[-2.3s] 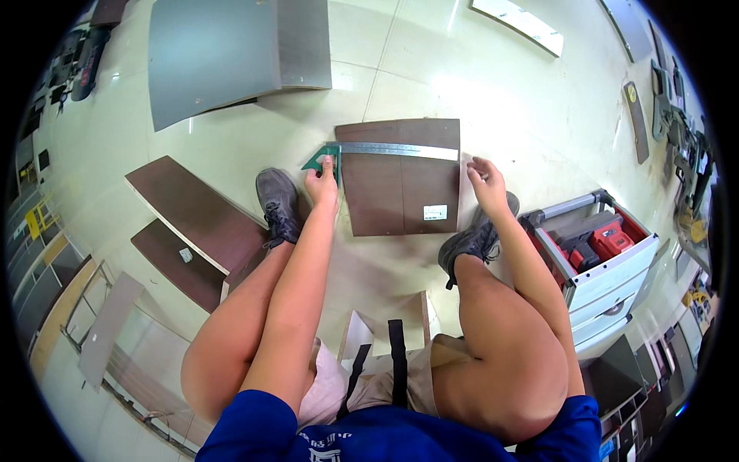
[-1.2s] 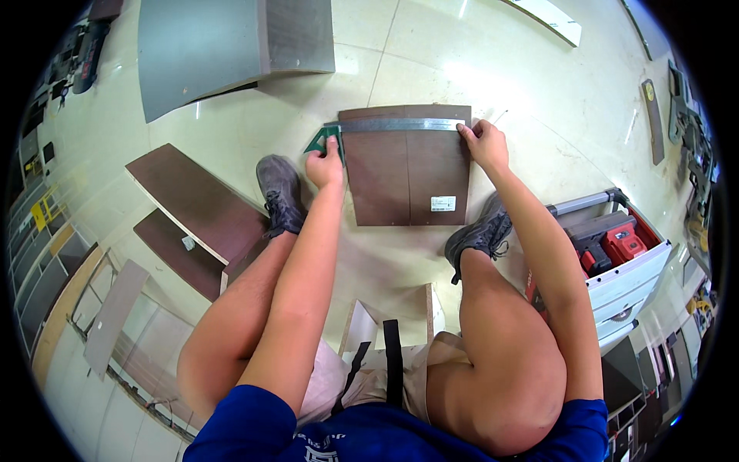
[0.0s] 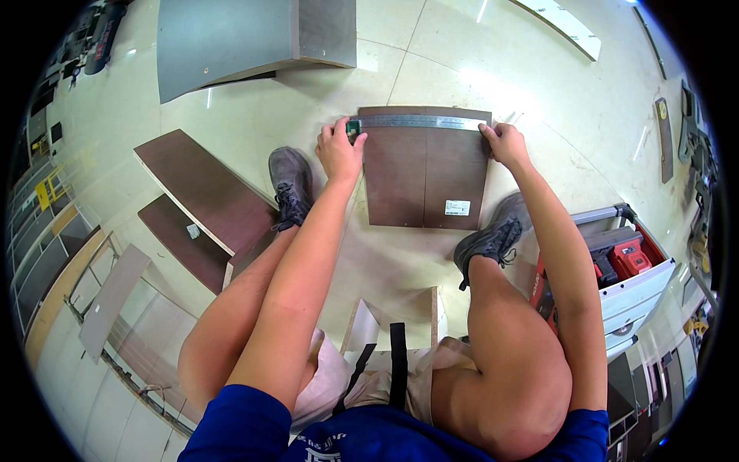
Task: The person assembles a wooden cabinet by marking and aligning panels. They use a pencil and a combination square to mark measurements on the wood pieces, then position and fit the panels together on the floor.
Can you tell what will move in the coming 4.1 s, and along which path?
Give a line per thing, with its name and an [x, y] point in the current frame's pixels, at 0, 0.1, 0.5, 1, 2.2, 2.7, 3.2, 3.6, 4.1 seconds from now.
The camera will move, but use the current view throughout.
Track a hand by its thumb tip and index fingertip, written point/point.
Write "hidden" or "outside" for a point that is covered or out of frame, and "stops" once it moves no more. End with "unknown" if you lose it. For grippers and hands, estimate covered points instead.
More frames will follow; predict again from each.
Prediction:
left hand: [364, 136]/[346, 119] [365, 138]/[348, 121] [370, 141]/[353, 125] [368, 130]/[351, 109] [372, 126]/[369, 108] stops

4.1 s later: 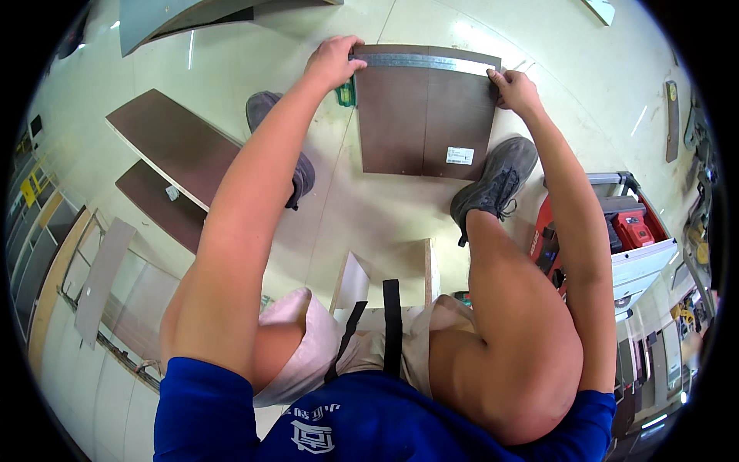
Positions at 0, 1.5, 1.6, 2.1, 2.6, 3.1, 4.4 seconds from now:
white marking pen: [517, 68] [447, 23] [441, 22] [385, 39] [388, 28] [375, 37] [415, 35]
right hand: [487, 71]/[499, 90] [415, 50]/[418, 29] [412, 44]/[415, 28] [374, 35]/[377, 44] [376, 33]/[387, 40] [368, 46]/[379, 48] [415, 44]/[413, 41]

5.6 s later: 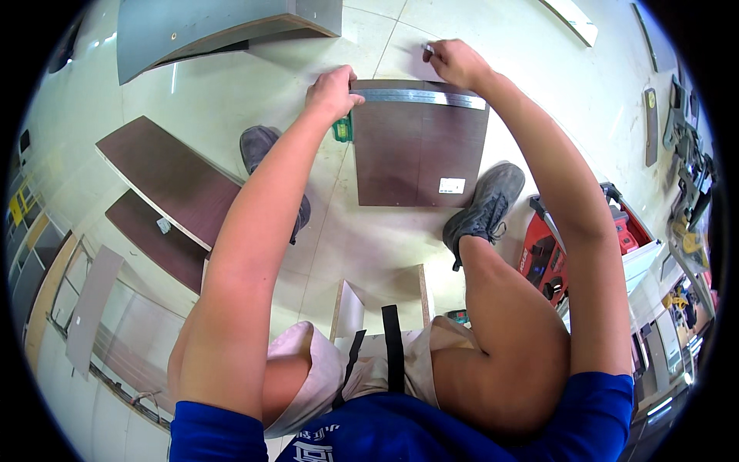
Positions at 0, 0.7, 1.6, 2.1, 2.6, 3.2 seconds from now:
white marking pen: [431, 50] [432, 72] [431, 66] [426, 69] [427, 68] [455, 27]
right hand: [425, 59]/[430, 59] [425, 83]/[427, 77] [426, 81]/[425, 77] [428, 80]/[426, 78] [427, 79]/[426, 78] [442, 8]/[434, 33]

